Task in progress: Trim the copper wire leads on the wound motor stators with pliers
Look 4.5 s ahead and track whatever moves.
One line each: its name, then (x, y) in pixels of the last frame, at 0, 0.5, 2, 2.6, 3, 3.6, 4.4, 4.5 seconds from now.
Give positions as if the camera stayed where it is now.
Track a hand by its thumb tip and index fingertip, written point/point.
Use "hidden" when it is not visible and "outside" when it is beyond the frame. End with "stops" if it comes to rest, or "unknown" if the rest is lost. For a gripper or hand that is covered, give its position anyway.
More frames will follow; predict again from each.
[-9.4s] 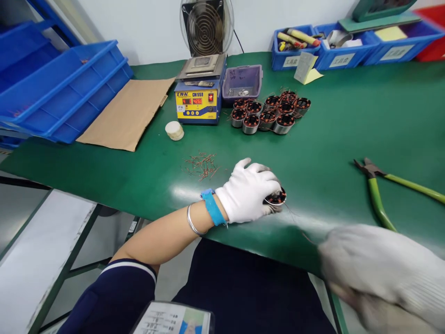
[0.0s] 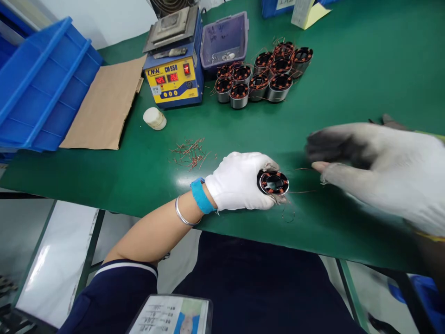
copper-wound motor stator: (273, 183) (272, 179) (282, 167) (282, 185) (302, 208) (281, 171) (280, 198) (274, 188)
left hand: (284, 198)/(276, 174) (280, 193)/(272, 171) (298, 190)/(287, 154) (301, 173)/(280, 186) (307, 224)/(272, 211) (288, 160)/(274, 159) (295, 223)/(278, 202) (294, 202)/(274, 193)
right hand: (313, 169)/(304, 152) (298, 181)/(293, 164) (299, 181)/(305, 192) (300, 179)/(301, 188) (304, 188)/(312, 195) (300, 180)/(296, 185) (314, 189)/(291, 185) (303, 181)/(291, 180)

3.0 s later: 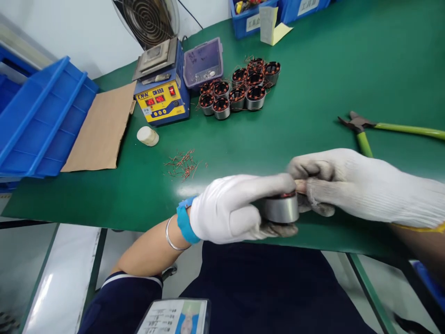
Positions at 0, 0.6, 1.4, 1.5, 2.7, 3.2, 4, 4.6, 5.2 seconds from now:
copper-wound motor stator: (280, 205) (262, 173) (264, 198) (259, 189) (265, 194) (257, 181) (253, 179) (257, 172) (259, 174)
left hand: (284, 219)/(255, 210) (263, 163)/(253, 163) (278, 219)/(262, 202) (277, 200)/(260, 194) (263, 183)/(255, 183) (257, 179)/(243, 175) (270, 178)/(241, 180) (247, 177)/(245, 178) (288, 182)/(255, 130)
right hand: (280, 186)/(290, 191) (279, 179)/(280, 183) (290, 186)/(275, 185) (282, 180)/(275, 180) (278, 184)/(274, 189) (262, 177)/(257, 181) (283, 128)/(271, 142) (255, 181)/(255, 174) (279, 168)/(283, 139)

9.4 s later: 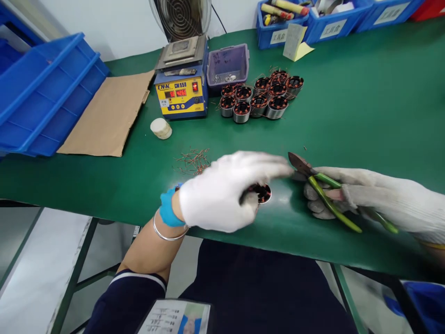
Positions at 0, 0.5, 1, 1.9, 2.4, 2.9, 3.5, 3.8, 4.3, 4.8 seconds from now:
copper-wound motor stator: (259, 194) (260, 182) (259, 183) (260, 181) (259, 182) (256, 195) (382, 136) outside stops
green-handled cutting pliers: (325, 187) (346, 191) (321, 186) (302, 181) (302, 182) (304, 184) (313, 183) (313, 183) (391, 152) (399, 145)
left hand: (249, 193)/(287, 177) (274, 181)/(266, 188) (269, 175)/(276, 179) (273, 174)/(274, 178) (275, 176)/(266, 177) (251, 145)/(249, 142) (252, 140)/(246, 140) (253, 142)/(246, 140) (260, 145)/(252, 143) (269, 159)/(264, 153)
right hand: (315, 189)/(299, 183) (316, 199)/(313, 199) (320, 191)/(308, 181) (303, 183)/(297, 171) (301, 185)/(305, 184) (294, 187)/(301, 175) (355, 139)/(364, 142) unknown

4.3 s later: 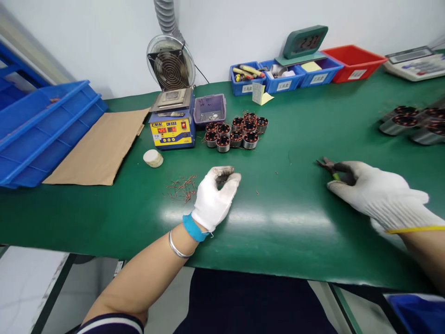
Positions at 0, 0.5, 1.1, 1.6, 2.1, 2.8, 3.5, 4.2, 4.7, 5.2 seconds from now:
copper-wound motor stator: (250, 140) (250, 140) (248, 157) (264, 208) (260, 206) (257, 206) (258, 204) (256, 202) (256, 201) (252, 200)
left hand: (238, 173)/(232, 171) (245, 185)/(241, 180) (262, 197)/(239, 168) (275, 224)/(255, 167) (269, 211)/(264, 177) (255, 215)/(259, 192) (264, 211)/(249, 191) (262, 209)/(247, 193) (260, 208)/(248, 191) (259, 207)/(243, 194)
right hand: (329, 176)/(335, 169) (215, 187)/(213, 168) (258, 146)/(261, 131) (262, 192)/(255, 171) (277, 249)/(260, 242) (268, 199)/(274, 205) (265, 213)/(262, 203) (270, 207)/(268, 206) (278, 225)/(280, 221) (258, 175)/(252, 161)

